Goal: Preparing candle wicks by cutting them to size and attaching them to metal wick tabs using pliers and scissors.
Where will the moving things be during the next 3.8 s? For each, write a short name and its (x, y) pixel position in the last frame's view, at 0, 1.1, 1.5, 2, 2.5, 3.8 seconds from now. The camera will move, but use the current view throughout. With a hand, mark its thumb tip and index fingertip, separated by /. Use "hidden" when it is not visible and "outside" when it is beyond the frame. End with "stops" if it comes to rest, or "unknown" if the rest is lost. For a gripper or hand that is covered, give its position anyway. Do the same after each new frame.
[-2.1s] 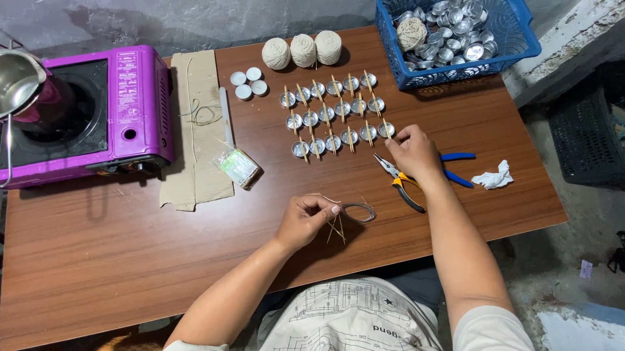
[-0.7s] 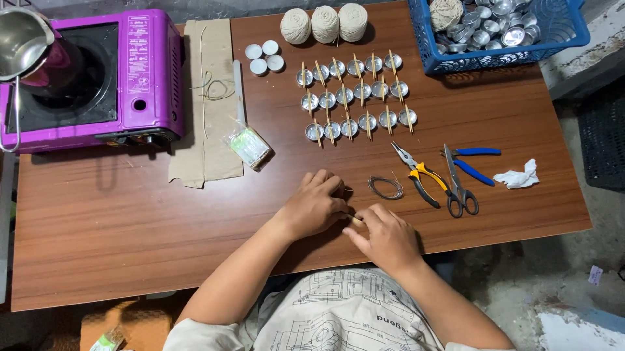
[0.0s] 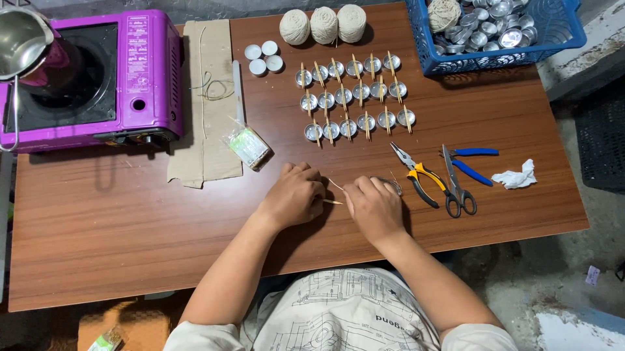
coil of thin wire: (395, 186) (377, 184) (348, 186) (333, 186) (354, 196) (372, 189)
left hand: (321, 204)/(318, 199) (338, 200)/(337, 194) (348, 182)/(350, 187) (323, 168)/(331, 173) (350, 193)/(355, 201) (353, 199)/(351, 196)
right hand: (346, 191)/(348, 193) (376, 190)/(378, 192) (349, 194)/(353, 196) (353, 201)/(351, 203) (357, 191)/(353, 186) (373, 180)/(374, 171)

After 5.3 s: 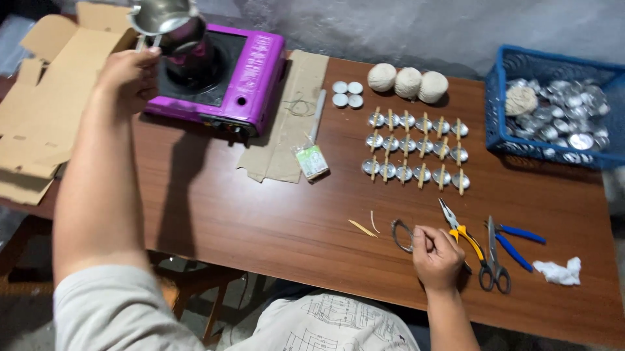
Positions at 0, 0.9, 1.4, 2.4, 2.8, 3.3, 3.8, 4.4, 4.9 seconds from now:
steel pouring pot with wire handle: (164, 18) (423, 131) (473, 165) (406, 120) (396, 116) (385, 114) (337, 100) (337, 102) (374, 117)
left hand: (159, 50)/(145, 62) (402, 189)/(403, 189) (441, 224)/(441, 223) (380, 185)/(384, 180) (372, 182)/(374, 180) (361, 177)/(364, 173) (323, 165)/(324, 160) (323, 168)/(325, 164) (365, 173)/(369, 173)
right hand: (420, 229)/(418, 230) (421, 190)/(395, 175) (436, 201)/(423, 193) (453, 130)/(479, 110) (455, 133)/(480, 105) (418, 163)/(422, 140) (337, 133)/(344, 124) (337, 140)/(342, 140) (369, 162)/(350, 165)

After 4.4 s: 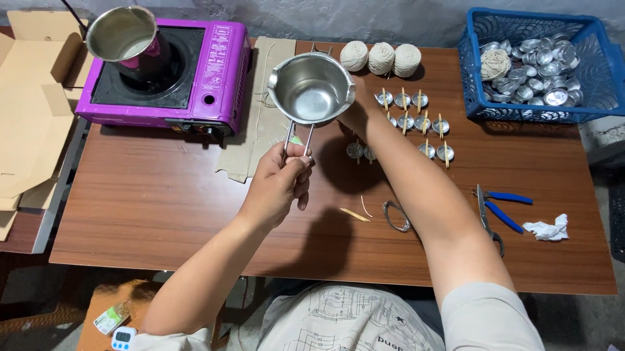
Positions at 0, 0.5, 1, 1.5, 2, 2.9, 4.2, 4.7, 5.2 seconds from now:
steel pouring pot with wire handle: (311, 89) (352, 100) (376, 88) (383, 73) (380, 77) (374, 80) (370, 81) stops
left hand: (307, 162)/(308, 157) (351, 160)/(355, 160) (394, 218)/(396, 220) (348, 191)/(334, 200) (317, 154)/(303, 175) stops
right hand: (317, 128)/(323, 128) (353, 148)/(334, 153) (375, 124)/(366, 132) (379, 110)/(369, 113) (377, 113)/(369, 115) (371, 117)/(366, 119) (368, 118)/(361, 120) stops

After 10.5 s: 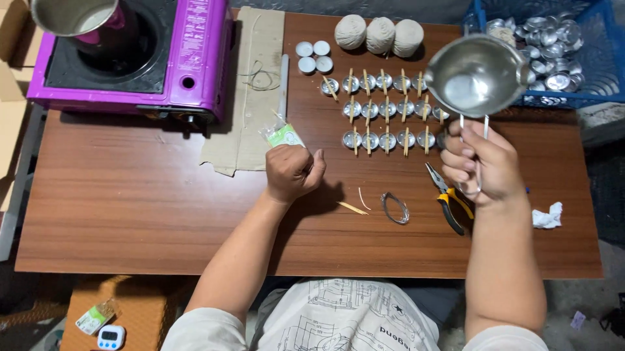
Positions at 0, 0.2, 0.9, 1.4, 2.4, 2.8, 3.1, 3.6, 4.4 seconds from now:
steel pouring pot with wire handle: (477, 76) (514, 116) (504, 139) (503, 138) stops
right hand: (461, 131)/(455, 133) (492, 165)/(485, 165) (483, 179)/(476, 181) (480, 177)/(473, 180) stops

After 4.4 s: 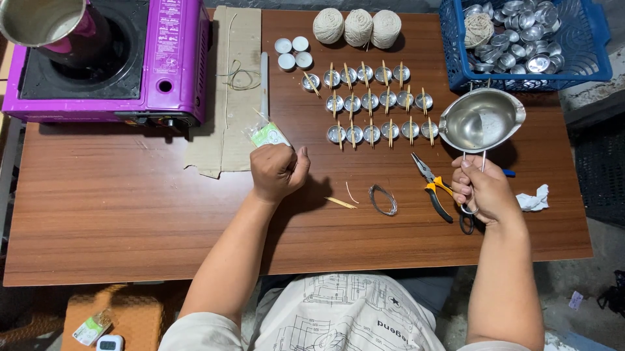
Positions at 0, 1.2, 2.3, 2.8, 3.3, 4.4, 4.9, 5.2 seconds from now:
steel pouring pot with wire handle: (482, 120) (485, 118) (508, 75) (510, 64) (511, 59) stops
right hand: (461, 162)/(456, 166) (468, 159)/(462, 159) (485, 121)/(477, 124) (488, 114)/(482, 117) stops

